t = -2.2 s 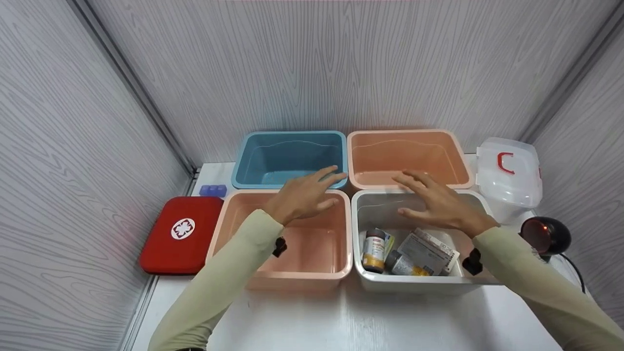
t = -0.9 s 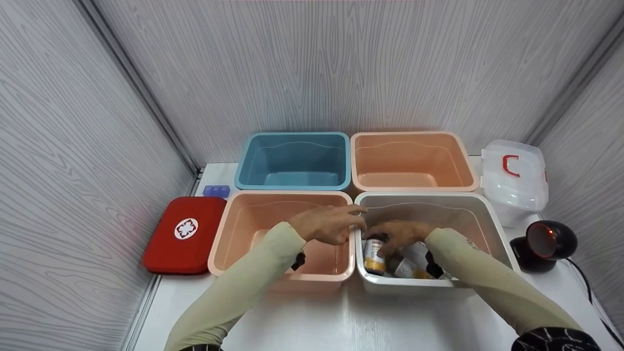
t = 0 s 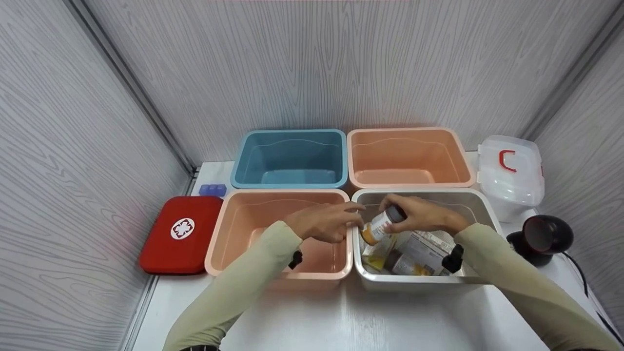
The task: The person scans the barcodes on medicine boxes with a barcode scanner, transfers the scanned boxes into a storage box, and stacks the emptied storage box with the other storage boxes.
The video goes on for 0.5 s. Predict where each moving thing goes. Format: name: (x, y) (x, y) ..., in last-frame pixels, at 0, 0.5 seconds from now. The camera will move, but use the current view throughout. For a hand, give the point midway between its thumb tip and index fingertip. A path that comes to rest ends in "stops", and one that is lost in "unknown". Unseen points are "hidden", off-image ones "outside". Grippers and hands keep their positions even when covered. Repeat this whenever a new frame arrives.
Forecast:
dark pill bottle with white and yellow label: (382, 224) (415, 203)
right hand: (379, 219) (408, 202)

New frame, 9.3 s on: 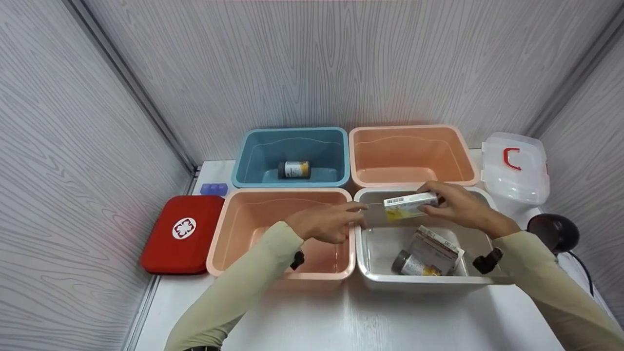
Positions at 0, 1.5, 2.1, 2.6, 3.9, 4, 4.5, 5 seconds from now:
yellow and white medicine box: (410, 206) (526, 222) (519, 240) (522, 239) (435, 151) (425, 155) (394, 179) (394, 179)
right hand: (413, 200) (528, 215) (519, 237) (524, 233) (436, 139) (428, 141) (416, 155) (395, 223)

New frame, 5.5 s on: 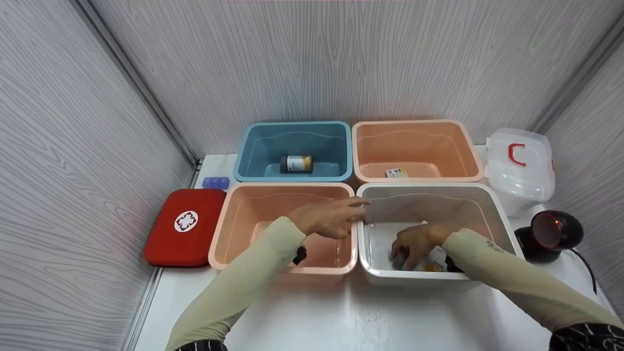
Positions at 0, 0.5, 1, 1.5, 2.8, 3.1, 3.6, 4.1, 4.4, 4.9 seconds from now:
gray-capped pill bottle with white and yellow label: (418, 262) (417, 261) (401, 235) (400, 231) (473, 172) (478, 175) (502, 178) (518, 181) (531, 192) (538, 228)
right hand: (395, 258) (395, 259) (399, 227) (398, 224) (468, 167) (473, 170) (496, 173) (513, 180) (525, 191) (540, 220)

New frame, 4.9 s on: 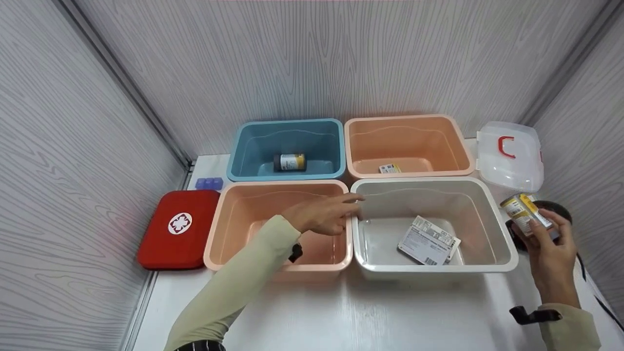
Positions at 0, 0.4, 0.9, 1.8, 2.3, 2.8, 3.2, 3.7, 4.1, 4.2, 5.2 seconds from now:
gray-capped pill bottle with white and yellow label: (528, 218) (521, 236) (526, 227) (439, 137) (368, 143) (340, 149) (334, 142) (320, 156) stops
right hand: (530, 211) (521, 228) (526, 218) (435, 127) (362, 133) (336, 138) (332, 133) (344, 135) (379, 182) (385, 190) (413, 235)

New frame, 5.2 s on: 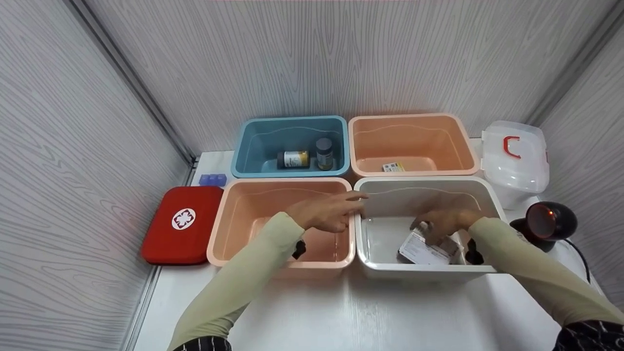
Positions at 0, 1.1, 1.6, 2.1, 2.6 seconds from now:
white medicine box with red-orange edge: (425, 249) (424, 206) (426, 191) (428, 186) (444, 179)
right hand: (416, 234) (411, 194) (421, 181) (427, 179) (448, 172)

